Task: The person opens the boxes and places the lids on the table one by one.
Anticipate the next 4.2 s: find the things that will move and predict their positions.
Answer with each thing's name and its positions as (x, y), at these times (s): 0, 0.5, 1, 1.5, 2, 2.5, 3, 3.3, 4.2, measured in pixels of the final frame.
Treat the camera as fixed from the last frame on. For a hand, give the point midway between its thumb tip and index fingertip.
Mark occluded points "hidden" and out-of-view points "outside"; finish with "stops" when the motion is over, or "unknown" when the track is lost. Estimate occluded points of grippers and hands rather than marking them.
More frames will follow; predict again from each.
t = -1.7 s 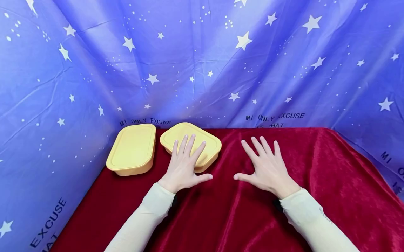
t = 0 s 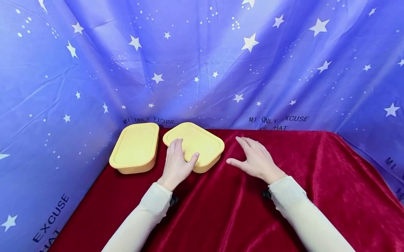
left hand: (195, 147) (189, 148) (185, 149) (189, 153) stops
right hand: (237, 148) (231, 143) (227, 141) (223, 142) (224, 142) (223, 145) (223, 146) (223, 147) (226, 150)

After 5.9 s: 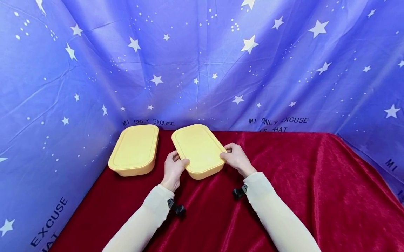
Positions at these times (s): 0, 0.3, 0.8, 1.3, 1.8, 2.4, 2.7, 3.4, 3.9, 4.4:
yellow plastic box: (199, 157) (200, 156) (201, 156) (203, 157) (205, 157) (207, 157) (209, 157) (213, 157) (216, 157) (219, 157)
yellow plastic lid: (199, 148) (199, 149) (200, 149) (202, 148) (204, 148) (207, 149) (209, 148) (212, 148) (215, 148) (218, 148)
left hand: (189, 156) (189, 156) (190, 156) (191, 157) (193, 156) (195, 156) (198, 155) (201, 155) (204, 155) (207, 154)
right hand: (228, 153) (228, 152) (229, 152) (231, 153) (233, 153) (236, 154) (237, 154) (241, 154) (244, 155) (247, 155)

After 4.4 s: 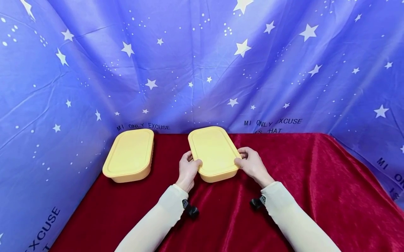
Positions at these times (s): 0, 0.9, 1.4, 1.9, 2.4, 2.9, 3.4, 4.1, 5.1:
yellow plastic box: (215, 160) (220, 159) (222, 159) (226, 159) (229, 159) (232, 159) (235, 159) (240, 159) (247, 158)
yellow plastic lid: (214, 150) (219, 151) (222, 150) (226, 150) (228, 150) (231, 150) (235, 150) (240, 150) (247, 149)
left hand: (202, 157) (207, 157) (210, 157) (213, 156) (216, 156) (219, 156) (223, 155) (227, 155) (235, 154)
right hand: (243, 157) (248, 158) (252, 157) (255, 158) (258, 158) (261, 158) (265, 158) (270, 158) (278, 158)

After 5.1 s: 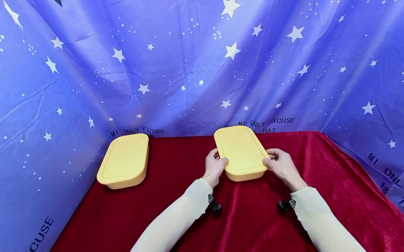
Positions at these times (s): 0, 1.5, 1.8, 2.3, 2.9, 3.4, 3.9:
yellow plastic box: (241, 159) (250, 158) (252, 158) stops
yellow plastic lid: (241, 150) (250, 149) (252, 149) (253, 149) stops
left hand: (229, 155) (238, 154) (240, 154) (240, 153) (242, 153) (243, 154) (243, 157)
right hand: (272, 157) (282, 158) (282, 158) stops

